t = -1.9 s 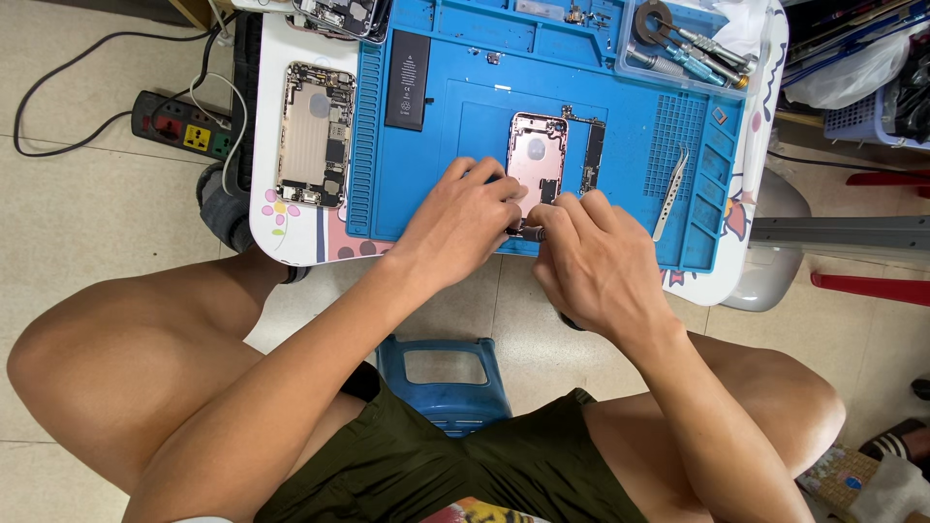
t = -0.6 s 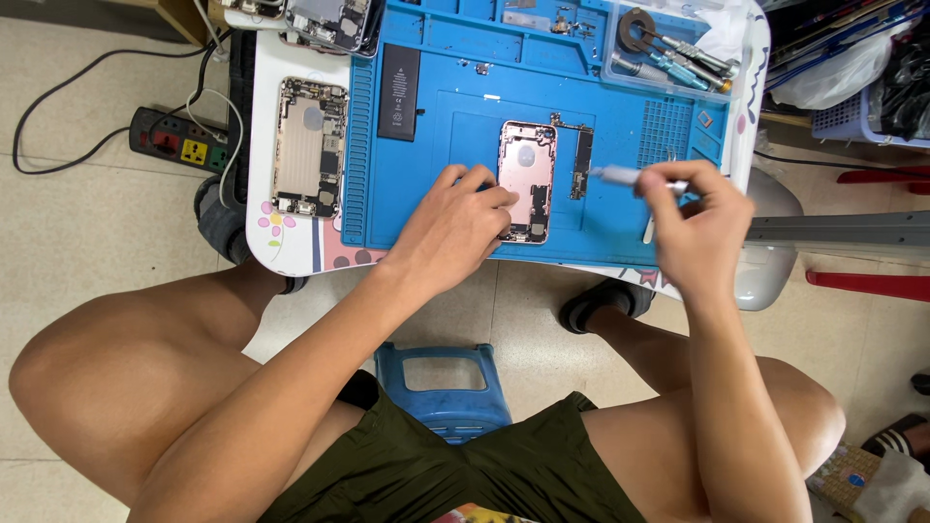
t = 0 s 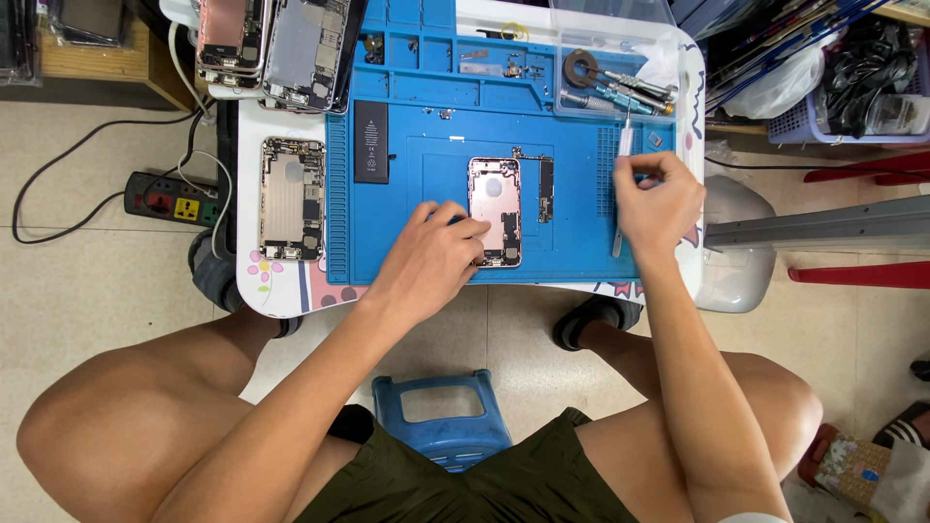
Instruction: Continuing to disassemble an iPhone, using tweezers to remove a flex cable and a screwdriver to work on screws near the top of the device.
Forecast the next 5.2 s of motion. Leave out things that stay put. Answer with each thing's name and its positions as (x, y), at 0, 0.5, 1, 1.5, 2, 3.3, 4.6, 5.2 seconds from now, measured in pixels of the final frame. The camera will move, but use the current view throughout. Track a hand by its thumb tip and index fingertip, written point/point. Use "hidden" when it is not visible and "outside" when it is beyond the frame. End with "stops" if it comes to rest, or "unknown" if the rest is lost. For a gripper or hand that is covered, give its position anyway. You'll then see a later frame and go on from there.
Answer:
curved metal tweezers: (618, 240) (618, 240) (662, 193) (569, 250) (526, 257) (518, 259) (518, 254) (493, 240)
left hand: (498, 266)/(486, 246) (489, 264)/(481, 252) (476, 268)/(478, 250) (480, 269)/(478, 248) (488, 267)/(482, 243) (495, 272)/(487, 233) (496, 266)/(483, 228) (404, 230)/(411, 210)
right hand: (624, 163)/(627, 165) (633, 183)/(647, 184) (644, 189)/(664, 185) (543, 257)/(539, 249) (502, 259)/(499, 255) (498, 260)/(493, 256) (496, 257)/(493, 254) (472, 239)/(467, 239)

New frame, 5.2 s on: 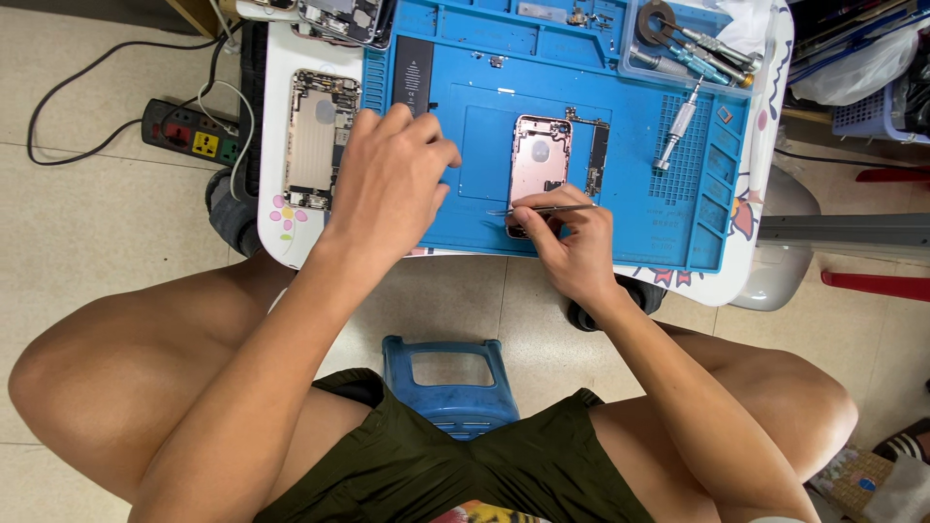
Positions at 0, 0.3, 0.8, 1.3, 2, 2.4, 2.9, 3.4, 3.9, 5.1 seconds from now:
curved metal tweezers: (545, 208) (513, 197) (515, 198) (546, 206) (508, 206) (508, 207) (507, 211) (509, 210) (592, 231) (572, 244)
left hand: (441, 187)/(452, 165) (430, 202)/(443, 184) (444, 250)/(444, 214) (452, 278)/(460, 212) (429, 268)/(440, 217) (429, 266)/(438, 217) (425, 264)/(437, 217) (424, 265)/(436, 221) (506, 238)/(508, 223) (529, 224)/(515, 221)
right hand: (516, 205)/(510, 204) (494, 194)/(488, 194) (493, 195)/(487, 192) (519, 200)/(514, 195) (490, 203)/(486, 198) (489, 203)/(485, 199) (486, 211)/(481, 202) (488, 212)/(483, 203) (562, 226)/(562, 222) (554, 237)/(545, 238)

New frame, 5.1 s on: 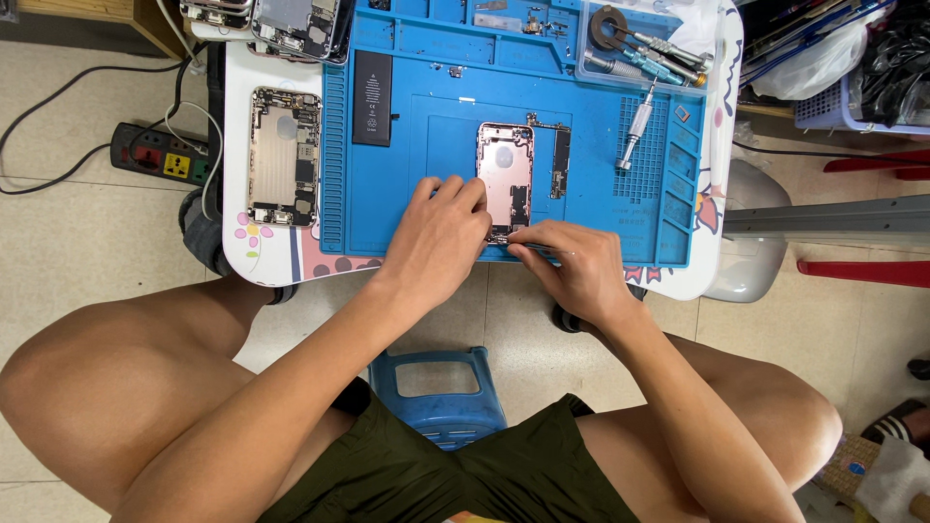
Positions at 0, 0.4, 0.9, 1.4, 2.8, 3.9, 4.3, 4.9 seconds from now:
curved metal tweezers: (535, 247) (538, 239) (544, 231) (525, 238) (536, 240) (538, 219) (541, 212) (544, 207)
right hand: (517, 242)/(508, 242) (517, 234)/(512, 234) (521, 230)/(516, 228) (512, 237)/(504, 238) (513, 236)/(509, 236) (513, 226)/(509, 224) (509, 218)/(510, 237) (511, 218)/(506, 243)

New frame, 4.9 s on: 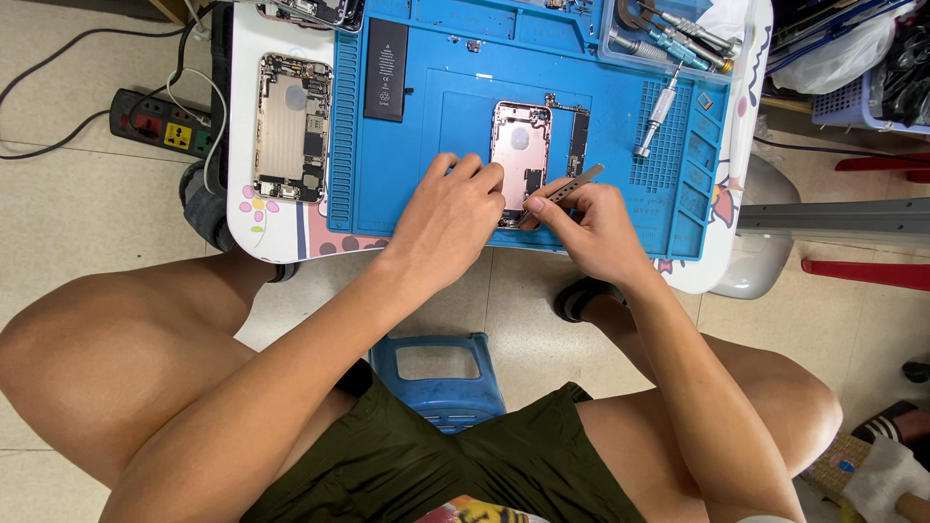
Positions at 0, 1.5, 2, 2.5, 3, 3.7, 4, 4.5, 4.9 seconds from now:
curved metal tweezers: (562, 192) (511, 173) (516, 174) (519, 196) (527, 191) (525, 191) (521, 192) (503, 198) (498, 200)
left hand: (504, 203)/(496, 202) (452, 201)/(449, 188) (463, 197)/(447, 190) (448, 190)/(440, 192) (439, 183)/(434, 191) (435, 175)/(435, 193) (432, 184)/(430, 207) (456, 200)/(437, 200) (450, 205)/(437, 204)
right hand: (527, 202)/(522, 227) (492, 177)/(485, 183) (489, 177)/(481, 182) (492, 194)/(490, 207) (496, 189)/(493, 203) (498, 190)/(494, 200) (496, 192)/(491, 195) (482, 196)/(475, 194) (480, 198)/(472, 198)

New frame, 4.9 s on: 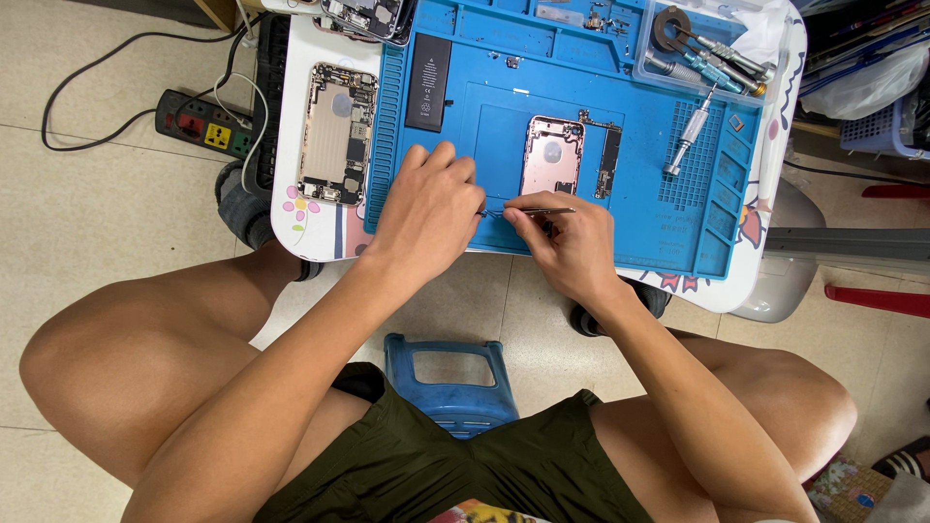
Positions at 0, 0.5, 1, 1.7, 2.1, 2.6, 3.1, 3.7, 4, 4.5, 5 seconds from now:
curved metal tweezers: (532, 211) (540, 206) (540, 208) (536, 216) (534, 217) (545, 212) (606, 228) (583, 247) (582, 261) stops
left hand: (481, 214)/(470, 212) (480, 208)/(472, 210) (483, 207)/(475, 209) (473, 211)/(472, 194) (464, 220)/(469, 196) (470, 221)/(472, 196) (527, 246)/(530, 223) (541, 231)/(527, 209) (545, 233)/(532, 206) (549, 233)/(530, 207) (543, 239)/(522, 214)
right hand: (515, 208)/(507, 208) (522, 204)/(515, 204) (522, 207)/(515, 205) (513, 214)/(506, 213) (511, 213)/(504, 213) (519, 212)/(514, 208) (575, 224)/(569, 223) (558, 235)/(550, 228) (553, 245)/(545, 238) (554, 246)/(550, 237) (556, 244)/(552, 236)

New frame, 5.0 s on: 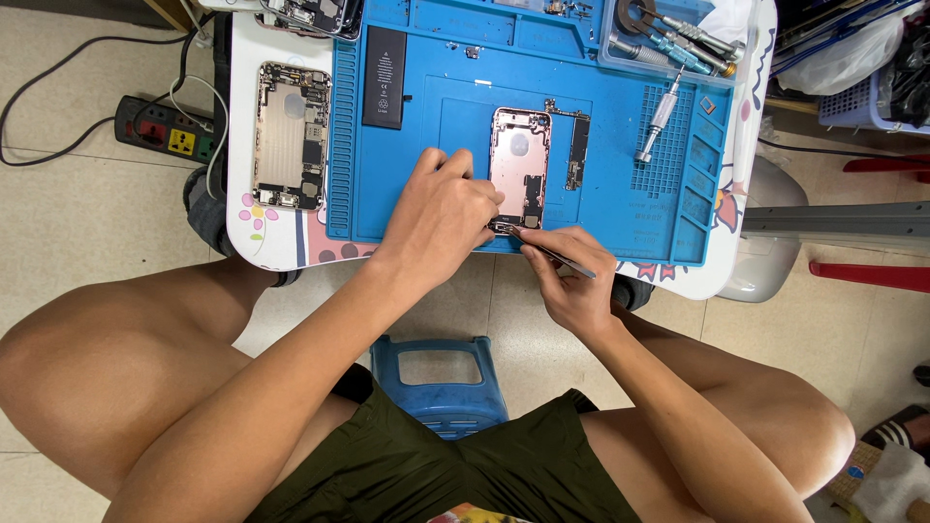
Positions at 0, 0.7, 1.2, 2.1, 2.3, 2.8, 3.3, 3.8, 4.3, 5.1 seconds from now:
curved metal tweezers: (557, 256) (625, 217) (639, 218) (518, 179) (495, 186) (484, 172) (485, 171) (483, 176) (544, 172) (527, 205)
small black rectangular vibration motor: hidden hidden hidden (476, 175) (467, 181) (458, 185) (457, 188) (455, 187) (463, 188) (463, 188)
left hand: (513, 236)/(491, 212) (516, 221)/(496, 208) (506, 224)/(497, 222) (458, 171)/(467, 171) (453, 178)/(462, 177) (425, 200)/(430, 171) (424, 210)/(432, 170) (429, 211)/(435, 172) (456, 192)/(454, 186) (458, 190)/(457, 188)
right hand: (525, 242)/(519, 234) (600, 203)/(597, 197) (605, 199)/(605, 193) (504, 185)/(498, 167) (483, 184)/(474, 175) (470, 190)/(479, 179) (463, 195)/(477, 181) (470, 194)/(473, 182) (532, 162)/(504, 155) (504, 197)/(499, 201)

